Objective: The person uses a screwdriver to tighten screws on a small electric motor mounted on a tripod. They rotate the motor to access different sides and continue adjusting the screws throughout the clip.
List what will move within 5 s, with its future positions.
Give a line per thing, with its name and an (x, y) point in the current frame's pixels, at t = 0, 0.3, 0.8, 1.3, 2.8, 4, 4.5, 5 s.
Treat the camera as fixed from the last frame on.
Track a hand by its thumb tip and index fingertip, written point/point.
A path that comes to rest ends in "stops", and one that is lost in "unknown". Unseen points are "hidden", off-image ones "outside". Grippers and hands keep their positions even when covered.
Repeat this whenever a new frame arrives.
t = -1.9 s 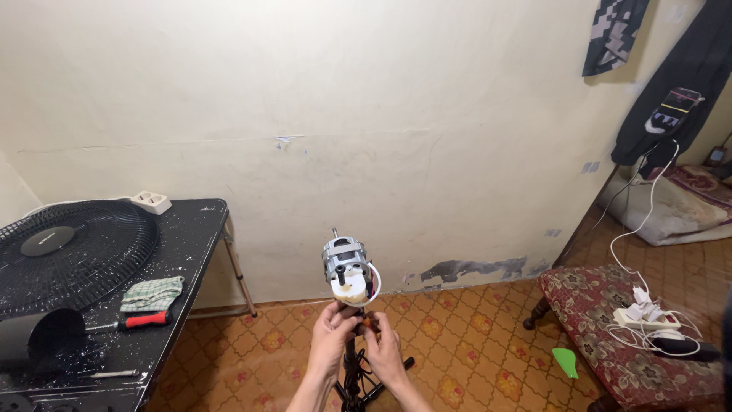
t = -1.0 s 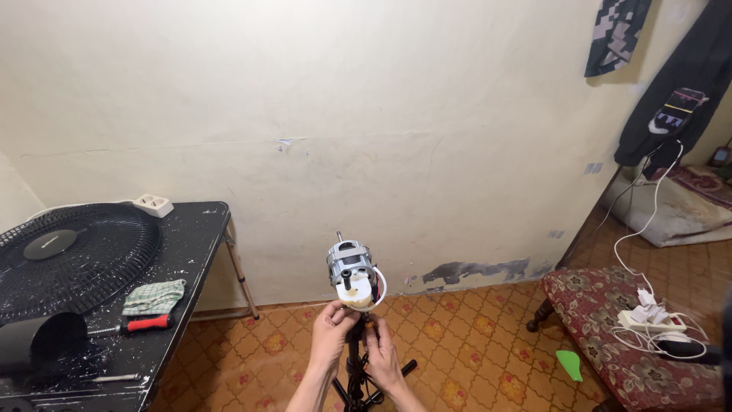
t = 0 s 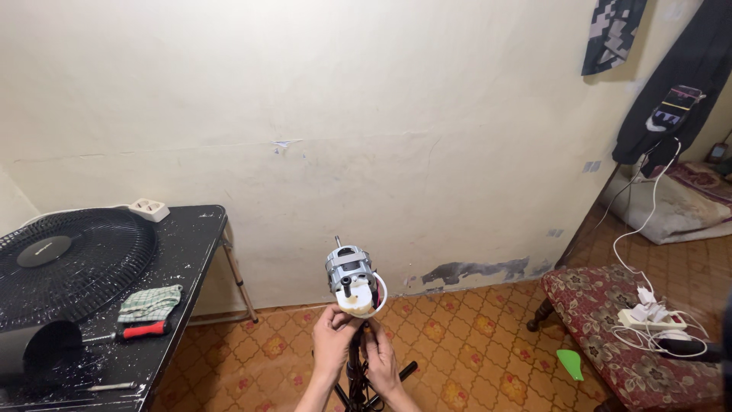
orange and red screwdriver: (368, 326) (369, 329) (371, 334) (366, 338) (376, 327) (373, 346) stops
left hand: (359, 316)/(353, 311) (362, 317)/(355, 310) (362, 328)/(359, 325) (362, 329)/(364, 327) (360, 313)/(343, 282) (364, 303)/(360, 265) stops
right hand: (368, 335)/(366, 315) (368, 335)/(367, 314) (365, 336)/(369, 325) (354, 348)/(373, 335) (376, 327)/(369, 324) (363, 344)/(370, 340) (371, 343)/(375, 335) (370, 343)/(374, 341)

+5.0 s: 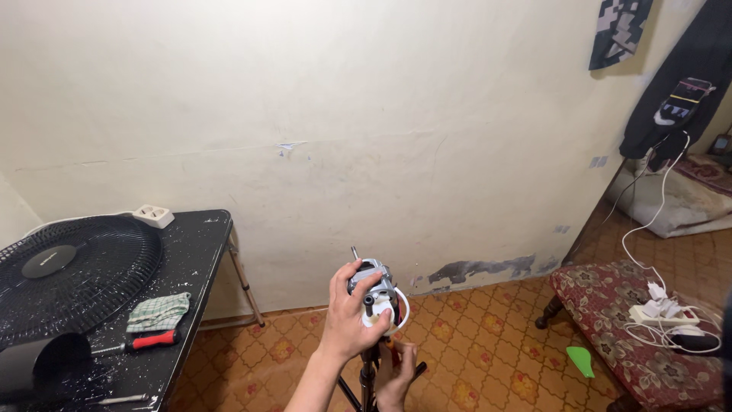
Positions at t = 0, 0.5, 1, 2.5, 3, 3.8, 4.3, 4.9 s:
silver fan motor on a black stand: (373, 291) (368, 290) (360, 288) (374, 277) (369, 275) stops
orange and red screwdriver: (392, 348) (387, 348) (382, 349) (387, 340) stops
left hand: (387, 312)/(378, 274) (388, 345)/(345, 290) (376, 342)/(376, 337) (384, 326)/(383, 315) (382, 329)/(378, 319) (383, 321)/(379, 312) (388, 323)/(383, 317) (384, 319)/(379, 312)
right hand: (385, 348)/(389, 346) (390, 347)/(379, 339) (381, 351)/(379, 341) (380, 350)/(383, 334) (380, 341)/(384, 333) (385, 350)/(381, 334) (383, 344)/(390, 339) (388, 342)/(387, 330)

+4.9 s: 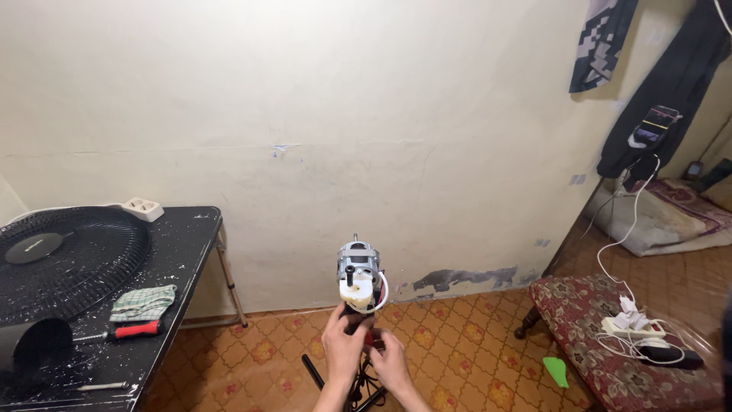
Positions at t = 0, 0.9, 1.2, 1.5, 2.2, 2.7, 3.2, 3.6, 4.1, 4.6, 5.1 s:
silver fan motor on a black stand: (359, 274) (353, 269) (357, 267) (355, 270) (369, 281) (359, 282) (346, 285) (355, 283) (354, 288) (348, 287) (345, 283)
left hand: (367, 320)/(362, 314) (367, 331)/(357, 326) (368, 329)/(359, 326) (366, 327)/(360, 324) (364, 313)/(369, 265) (358, 340)/(318, 280) (368, 335)/(342, 311) (353, 327)/(315, 306) (369, 327)/(369, 282) (362, 319)/(361, 283) (364, 315)/(359, 272)
right hand: (369, 344)/(369, 332) (367, 345)/(368, 340) (359, 344)/(361, 333) (363, 346)/(361, 329) (377, 347)/(381, 337) (380, 344)/(375, 333) (382, 338)/(379, 327) (380, 340)/(374, 331) (366, 343)/(369, 332) (372, 335)/(372, 328) (370, 330)/(365, 317)

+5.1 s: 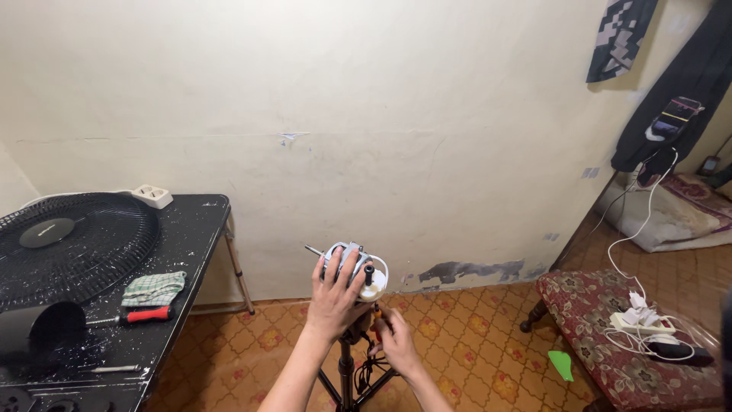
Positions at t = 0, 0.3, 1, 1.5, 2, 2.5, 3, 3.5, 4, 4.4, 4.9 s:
silver fan motor on a black stand: (353, 272) (354, 274) (349, 278) (341, 271) (336, 270) (334, 271) (337, 273) (339, 273) (337, 273) (339, 273) (342, 276)
left hand: (371, 304)/(368, 262) (372, 302)/(356, 271) (380, 318)/(363, 312) (370, 303)/(359, 301) (365, 300)/(354, 295) (362, 303)/(352, 297) (364, 306)/(354, 299) (364, 307)/(353, 300) (363, 308)/(353, 301) (362, 310)/(353, 300) (358, 315)/(351, 305)
right hand: (377, 319)/(372, 306) (370, 321)/(375, 315) (373, 316)/(378, 310) (362, 322)/(368, 310) (364, 327)/(364, 317) (363, 331)/(361, 317) (363, 329)/(365, 320) (361, 330)/(364, 317) stops

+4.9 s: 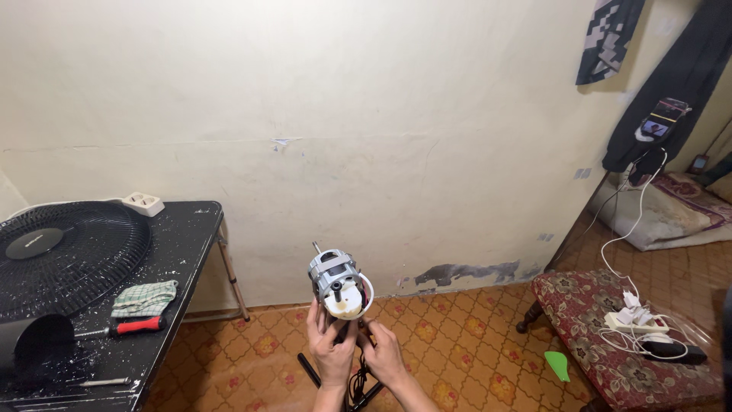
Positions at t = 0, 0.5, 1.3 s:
silver fan motor on a black stand: (337, 282) (336, 284) (357, 289)
orange and red screwdriver: (365, 328) (366, 332) (357, 358)
left hand: (354, 320)/(347, 310) (346, 328)/(340, 317) (328, 363)/(328, 358)
right hand: (362, 334)/(362, 317) (363, 336)/(360, 322) (337, 357)/(333, 351)

